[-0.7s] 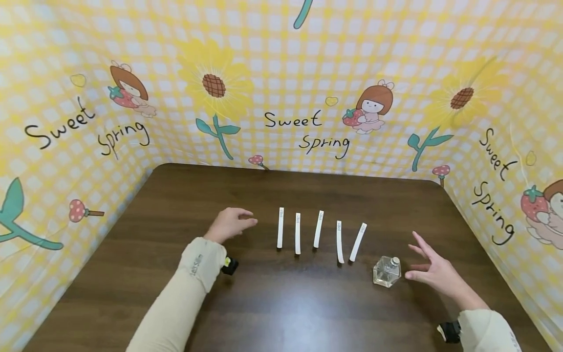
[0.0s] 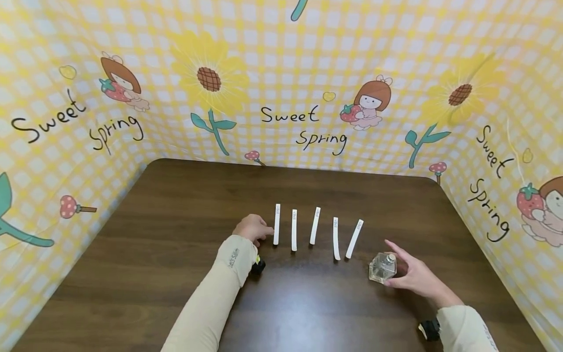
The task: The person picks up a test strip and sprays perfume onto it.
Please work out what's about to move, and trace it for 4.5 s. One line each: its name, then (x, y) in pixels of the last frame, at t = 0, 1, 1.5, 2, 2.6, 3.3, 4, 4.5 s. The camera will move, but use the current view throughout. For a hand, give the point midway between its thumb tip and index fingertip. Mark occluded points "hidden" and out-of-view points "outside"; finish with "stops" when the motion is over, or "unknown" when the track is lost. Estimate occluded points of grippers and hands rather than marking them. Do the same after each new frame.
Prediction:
clear glass perfume bottle: (382, 267) (382, 266) (388, 255) (383, 238) (363, 227) (355, 216) (331, 221) (328, 214)
white paper test strip: (277, 224) (280, 221) (284, 218) (286, 222) (287, 218) (284, 214) (289, 212) (289, 216)
right hand: (372, 259) (368, 264) (374, 251) (373, 226) (362, 202) (340, 198) (314, 215) (314, 209)

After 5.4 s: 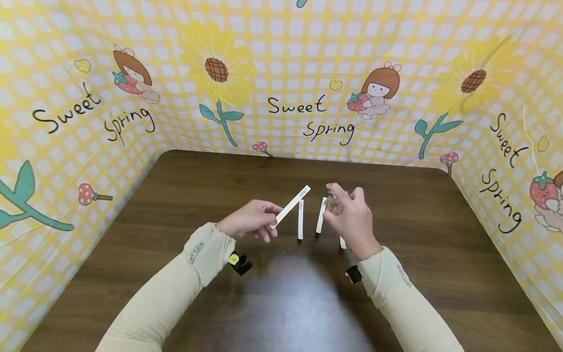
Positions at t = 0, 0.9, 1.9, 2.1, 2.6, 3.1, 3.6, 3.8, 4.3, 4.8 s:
clear glass perfume bottle: (334, 202) (342, 197) (359, 200) (364, 201) (368, 201) (367, 204) (366, 205) (367, 205) (370, 205) (380, 209)
white paper test strip: (292, 204) (284, 203) (263, 198) (254, 199) (242, 204) (240, 210) stops
left hand: (270, 217) (266, 216) (250, 210) (242, 210) (234, 214) (231, 217) (230, 221) (229, 223) (227, 221) (248, 215)
right hand: (320, 197) (328, 192) (346, 191) (352, 193) (354, 193) (354, 196) (352, 197) (352, 197) (356, 197) (365, 200)

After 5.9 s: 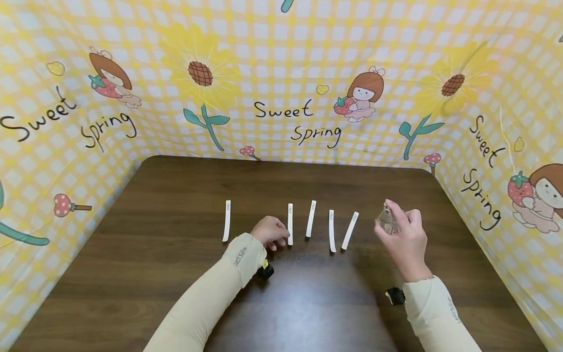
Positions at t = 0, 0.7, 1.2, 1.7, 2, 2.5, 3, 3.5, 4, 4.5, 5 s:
clear glass perfume bottle: (388, 219) (398, 224) (400, 224) (394, 224) (389, 225) (372, 216) (348, 207) (332, 214) (325, 215) (331, 213) (338, 211)
white paper test strip: (290, 224) (291, 223) (295, 223) (293, 221) (293, 221) (289, 220) (269, 222) (262, 227) (267, 226) (264, 227) (257, 221)
left hand: (278, 235) (281, 237) (278, 235) (278, 237) (278, 237) (272, 234) (251, 237) (244, 240) (247, 241) (244, 239) (241, 235)
right hand: (373, 212) (384, 215) (385, 217) (380, 216) (375, 216) (357, 210) (333, 202) (319, 209) (312, 211) (317, 207) (324, 205)

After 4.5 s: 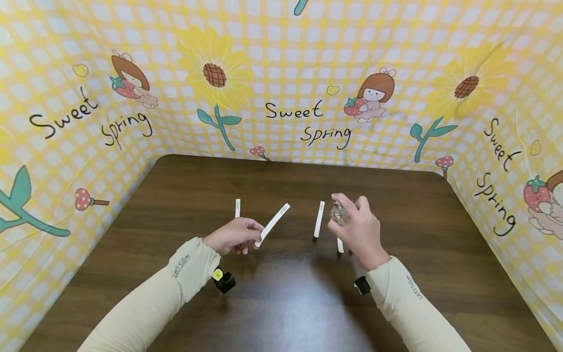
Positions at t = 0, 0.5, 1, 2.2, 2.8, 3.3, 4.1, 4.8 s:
clear glass perfume bottle: (340, 213) (346, 211) (355, 211) (364, 215) (367, 215) (367, 215) (380, 215) (404, 215)
white paper test strip: (273, 224) (266, 220) (260, 214) stops
left hand: (253, 237) (250, 233) (249, 227) (250, 227) (250, 225) (249, 228) (284, 215) (307, 235)
right hand: (325, 207) (332, 205) (341, 204) (349, 207) (353, 208) (353, 208) (365, 206) (389, 208)

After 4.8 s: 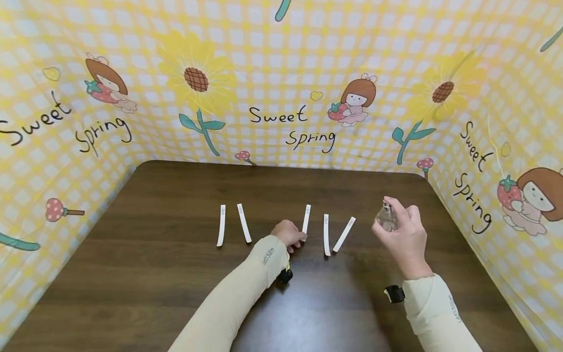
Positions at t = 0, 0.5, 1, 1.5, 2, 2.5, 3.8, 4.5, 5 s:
clear glass perfume bottle: (387, 217) (389, 218) (387, 219) (385, 218) (378, 222) (361, 222) (330, 220) (328, 219) (333, 218)
white paper test strip: (306, 221) (306, 221) (308, 220) (309, 217) (310, 221) (296, 214) (272, 222) stops
left hand: (294, 239) (295, 241) (291, 239) (292, 236) (292, 237) (278, 233) (247, 238) stops
right hand: (373, 210) (375, 211) (374, 212) (372, 210) (363, 213) (345, 215) (315, 214) (315, 213) (320, 212)

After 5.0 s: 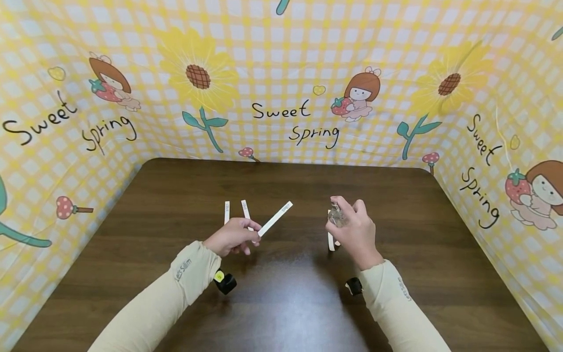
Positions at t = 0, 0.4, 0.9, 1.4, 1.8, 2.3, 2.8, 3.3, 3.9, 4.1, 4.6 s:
clear glass perfume bottle: (336, 214) (339, 215) (344, 214) (348, 215) (349, 216) (353, 217) (353, 217) (361, 217) (378, 218) (386, 219) (400, 222)
white paper test strip: (274, 219) (269, 212) (268, 209) (267, 204) (267, 206) (270, 213) stops
left hand: (252, 235) (252, 230) (255, 225) (259, 218) (260, 219) (261, 220) (261, 222) (273, 220) (307, 236) (316, 240) (321, 246)
right hand: (323, 208) (325, 207) (330, 207) (333, 208) (335, 209) (339, 210) (339, 210) (347, 210) (363, 210) (371, 212) (384, 215)

